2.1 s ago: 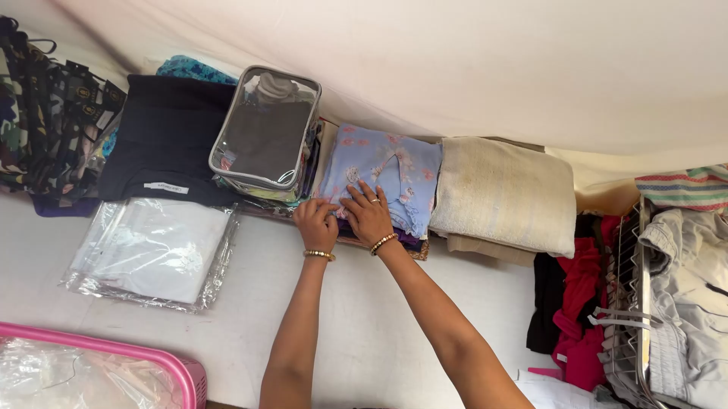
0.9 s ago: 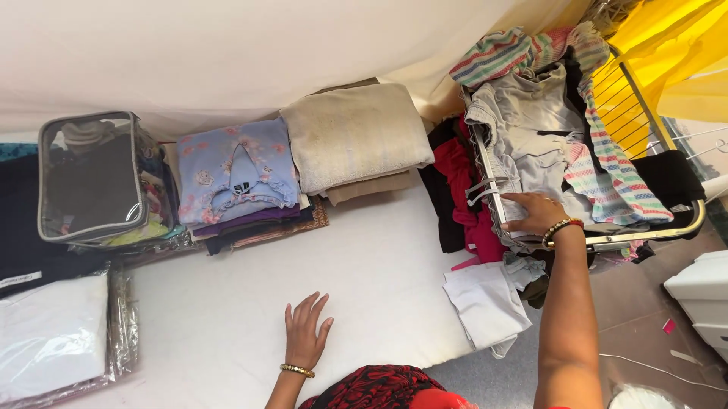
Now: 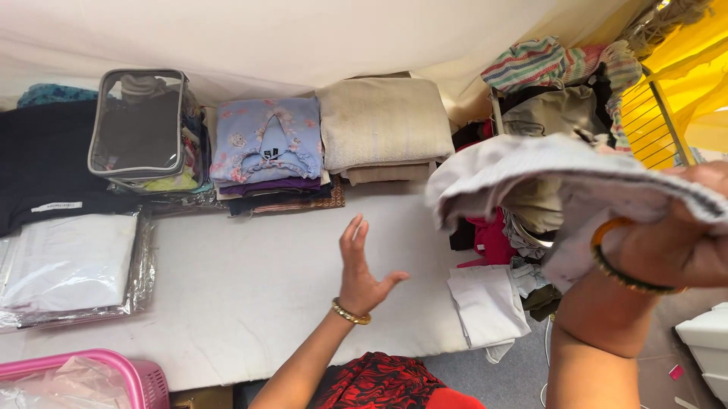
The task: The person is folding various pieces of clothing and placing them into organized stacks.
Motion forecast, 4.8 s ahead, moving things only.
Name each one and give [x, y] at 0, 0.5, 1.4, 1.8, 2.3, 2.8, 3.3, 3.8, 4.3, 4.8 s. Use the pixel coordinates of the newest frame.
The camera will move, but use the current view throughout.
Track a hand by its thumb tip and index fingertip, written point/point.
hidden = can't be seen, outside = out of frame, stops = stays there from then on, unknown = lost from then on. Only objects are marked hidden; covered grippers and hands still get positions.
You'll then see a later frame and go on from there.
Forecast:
light gray shorts: [563, 193] [423, 260] [336, 244] [333, 242] [335, 260] [306, 258] [277, 240] [289, 228] [272, 216] [243, 201]
left hand: [409, 265]/[371, 218] [286, 268]/[312, 248] [218, 247]/[222, 240] [204, 250]/[197, 248] [209, 288]/[188, 293] [225, 213]/[220, 194] [319, 243]/[315, 208] [326, 240]/[333, 209] [258, 215]/[261, 197] [250, 216]/[238, 215]
right hand: [688, 176]/[678, 167] [508, 185]/[522, 167] [451, 218]/[452, 209] [438, 232]/[448, 220] [474, 235]/[482, 221] [386, 181]/[391, 171] [338, 223]/[342, 211] [338, 237]/[337, 218] [313, 246]/[312, 237] [300, 239]/[304, 217]

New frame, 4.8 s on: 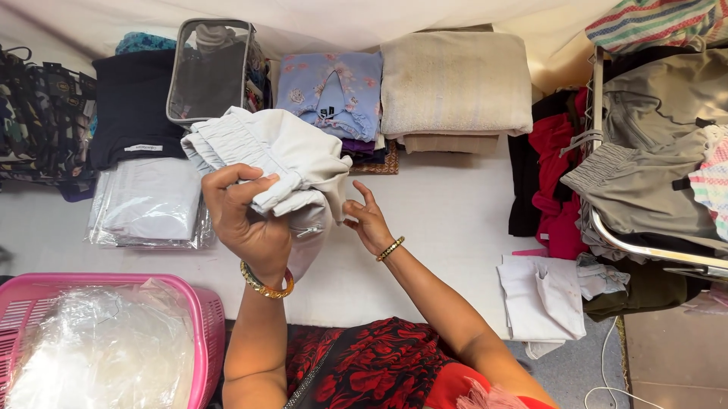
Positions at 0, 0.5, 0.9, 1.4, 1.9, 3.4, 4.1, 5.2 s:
light gray shorts: [290, 165] [258, 171] [291, 191] [294, 185] [359, 176] [360, 221] [365, 222] [367, 230]
left hand: [291, 184]/[278, 182] [218, 179]/[203, 187] [231, 173]/[214, 177] [206, 172]/[188, 179] [266, 202]/[260, 192] [306, 259]/[296, 246] [324, 255]/[296, 248] [309, 263]/[297, 266]
right hand: [347, 206]/[355, 183] [383, 188]/[390, 176] [358, 218]/[355, 208] [374, 227]/[373, 206] [478, 189]/[476, 183] [405, 204]/[404, 194] [424, 240]/[431, 235] [422, 247]/[431, 247]

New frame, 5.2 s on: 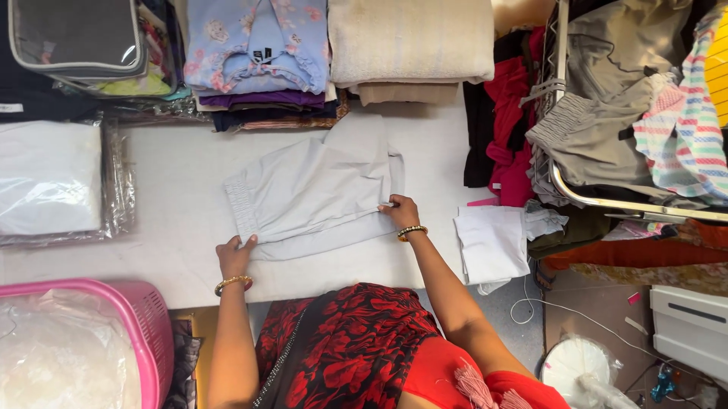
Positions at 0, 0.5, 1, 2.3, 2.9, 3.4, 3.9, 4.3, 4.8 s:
light gray shorts: [322, 193] [322, 190] [322, 191] [350, 217] [346, 172] [335, 214] [330, 208] [341, 206] [344, 209]
left hand: [260, 235]/[245, 239] [263, 252]/[258, 233] [268, 251]/[261, 232] [230, 229]/[209, 225] [235, 206]/[237, 190] [255, 273]/[266, 269] [320, 235]/[315, 208] [311, 227]/[297, 202] [305, 215]/[292, 190]
right hand: [382, 208]/[391, 207] [386, 208]/[387, 199] [388, 206]/[391, 196] [458, 218]/[471, 201] [454, 203]/[463, 199] [425, 253]/[417, 248] [347, 240]/[348, 213] [384, 230]/[395, 205] [370, 240]/[378, 212]

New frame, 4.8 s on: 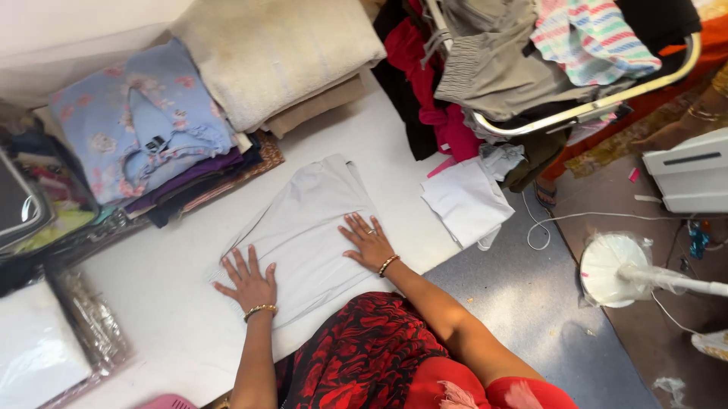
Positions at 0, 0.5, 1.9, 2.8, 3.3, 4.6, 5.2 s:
light gray shorts: [305, 241] [294, 245] [297, 251] [300, 249] [296, 250] [307, 249] [299, 260]
left hand: [272, 263]/[249, 246] [285, 270]/[266, 249] [270, 258]/[254, 242] [275, 267]/[256, 248] [321, 267]/[306, 244] [246, 274]/[214, 278] [373, 298]/[377, 271]
right hand: [343, 258]/[338, 229] [325, 161]/[326, 142] [310, 190]/[325, 192] [351, 195]/[348, 175] [340, 183]/[350, 165] [347, 275]/[339, 255] [340, 182]/[337, 167]

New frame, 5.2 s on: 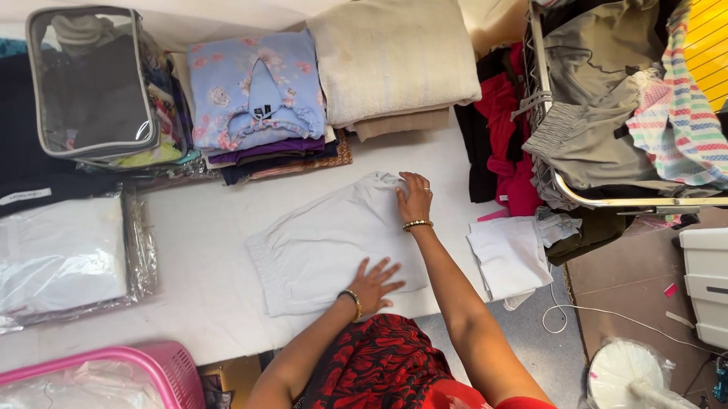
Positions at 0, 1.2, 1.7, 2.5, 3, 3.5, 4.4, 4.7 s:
left hand: [394, 306]/[405, 282] [380, 259]/[393, 230] [375, 186]/[385, 181] [370, 181]/[373, 178] [352, 211]/[354, 190] [324, 260]/[325, 235] [361, 294]/[361, 277] [395, 313]/[404, 297]
right hand: [398, 188]/[401, 174] [391, 189]/[398, 167] [393, 196]/[399, 178] [385, 191]/[389, 184] [367, 195]/[369, 171] [356, 251]/[351, 224] [403, 257]/[406, 239] [403, 250]/[408, 235]

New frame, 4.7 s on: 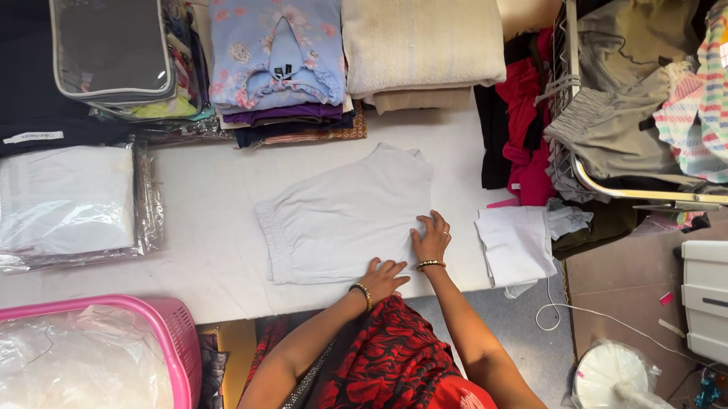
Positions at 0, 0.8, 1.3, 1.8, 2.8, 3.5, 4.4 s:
light gray shorts: [347, 219] [340, 220] [344, 232] [343, 232] [322, 235] [321, 231] [308, 230]
left hand: [398, 293]/[408, 278] [413, 295]/[431, 268] [414, 291]/[428, 279] [399, 229]/[402, 204] [313, 212]/[305, 195] [338, 268]/[330, 250] [326, 224]/[326, 206]
right hand: [412, 231]/[418, 217] [394, 164]/[390, 131] [409, 191]/[403, 189] [413, 190]/[411, 183] [325, 213]/[325, 194] [312, 183]/[317, 178] [342, 273]/[330, 247]

